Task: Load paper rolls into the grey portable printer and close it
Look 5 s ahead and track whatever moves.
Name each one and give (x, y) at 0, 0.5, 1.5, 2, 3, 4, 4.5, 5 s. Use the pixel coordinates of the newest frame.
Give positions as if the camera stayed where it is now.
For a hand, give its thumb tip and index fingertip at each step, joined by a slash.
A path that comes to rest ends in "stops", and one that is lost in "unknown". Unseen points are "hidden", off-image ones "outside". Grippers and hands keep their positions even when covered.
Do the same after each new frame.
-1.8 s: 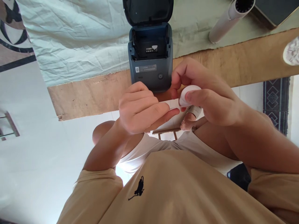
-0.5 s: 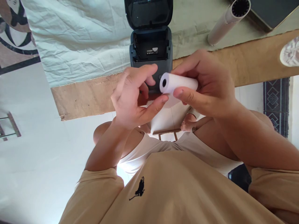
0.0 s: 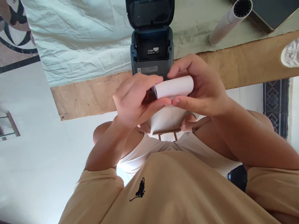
white paper roll with narrow core: (174, 87) (172, 92) (172, 108) (172, 110) (167, 109) (167, 106) (170, 109) (174, 98)
left hand: (175, 109)/(164, 85) (181, 116)/(177, 78) (187, 126)/(181, 94) (182, 132)/(179, 95) (182, 139)/(176, 92) (179, 138)/(185, 86) unknown
right hand: (170, 102)/(171, 83) (171, 102)/(167, 89) (174, 116)/(173, 106) (176, 119)/(174, 105) (174, 110)/(179, 105) (172, 111)/(174, 101) (168, 119)/(179, 98) (169, 114)/(166, 99)

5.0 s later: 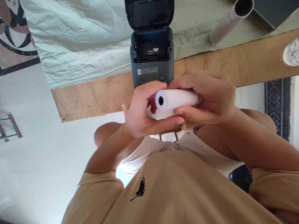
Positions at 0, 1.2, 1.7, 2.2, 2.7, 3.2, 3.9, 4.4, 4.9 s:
grey portable printer: (152, 57) (151, 54) (157, 52) (170, 62) (166, 59) (163, 64) stops
white paper roll with narrow core: (176, 100) (179, 14) outside (193, 23) (223, 2) (193, 31) (195, 30) (193, 31) (191, 33)
left hand: (179, 137)/(167, 89) (133, 46)/(132, 48) (137, 46)/(141, 38) (159, 49)/(164, 27) (154, 51)/(150, 12) (152, 59)/(146, 27) (151, 56)/(149, 26) (151, 58)/(146, 25) (150, 52)/(149, 26)
right hand: (170, 116)/(167, 100) (194, 24)/(173, 16) (187, 2)/(167, 1) (207, 36)/(188, 21) (235, 9)/(211, 10) (202, 43)/(186, 33) (205, 41)/(188, 34) (200, 46)/(187, 32) (197, 46)/(186, 33)

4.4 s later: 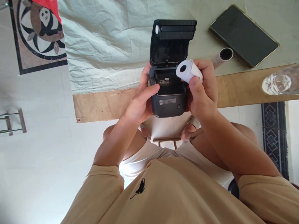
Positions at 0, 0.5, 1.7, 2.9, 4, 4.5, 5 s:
grey portable printer: (168, 86) (168, 86) (168, 86) (173, 89) (176, 88) (171, 89) (171, 89)
white paper roll with narrow core: (189, 72) (188, 72) (171, 82) (175, 105) (174, 106) (168, 104) (171, 99)
left hand: (159, 85)/(157, 61) (159, 81)/(159, 63) (160, 81)/(167, 74) (172, 100)/(163, 65) (160, 84)/(163, 58) (149, 76)/(163, 81) (156, 76)/(163, 78)
right hand: (193, 83)/(185, 70) (191, 82)/(185, 71) (178, 82)/(178, 80) (192, 84)/(188, 67) (182, 96)/(181, 66) (174, 100)/(177, 62) (178, 95)/(188, 58)

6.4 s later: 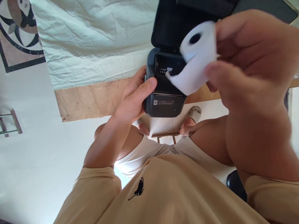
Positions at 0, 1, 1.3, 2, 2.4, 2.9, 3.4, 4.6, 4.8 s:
grey portable printer: (167, 78) (157, 68) (157, 67) (157, 68) (157, 68) (158, 69) (159, 69) (158, 71) (157, 71)
white paper roll with wide core: (226, 35) (226, 35) (226, 35) (226, 35) (224, 43) (222, 41) (223, 40) (156, 59) (152, 70)
left hand: (153, 69)/(165, 70) (142, 61)/(154, 57) (142, 61)/(154, 59) (141, 62)/(153, 60) (141, 61)/(152, 63) (142, 61)/(153, 62) (143, 61)/(155, 65) (144, 65)/(151, 66) (142, 65)/(151, 68)

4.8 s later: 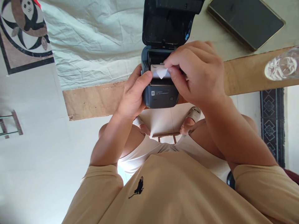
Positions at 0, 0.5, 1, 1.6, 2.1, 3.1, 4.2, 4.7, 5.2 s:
white paper roll with wide core: (163, 72) (162, 77) (167, 89) (167, 92) (163, 89) (165, 71) hidden (220, 42) (222, 36)
left hand: (149, 67)/(156, 70) (160, 80)/(152, 53) (161, 85)/(154, 55) (147, 75)/(155, 61) (129, 58)/(160, 56) (148, 67)/(159, 61) (145, 68)/(154, 69) (147, 66)/(158, 66) (146, 67)/(156, 69)
right hand: (173, 66)/(167, 70) (169, 89)/(168, 88) unknown

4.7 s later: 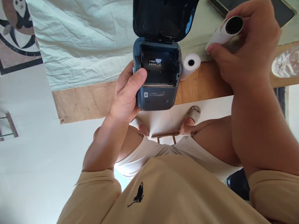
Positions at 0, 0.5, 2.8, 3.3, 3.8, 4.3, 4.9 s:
grey portable printer: (157, 69) (158, 69) (160, 68) (158, 71) (160, 71) (161, 76) (161, 77)
white paper roll with narrow core: (189, 65) (189, 64) hidden (161, 68) (163, 75) (166, 95) (161, 96)
white paper roll with wide core: (225, 35) (230, 25) stops
left hand: (141, 63)/(154, 63) (140, 63)/(152, 66) (143, 63)/(153, 64) (141, 64)/(155, 65) (159, 90)/(148, 47) (156, 89)/(141, 43) (144, 73)/(156, 65)
right hand: (208, 55)/(221, 23) (185, 80)/(188, 50) unknown

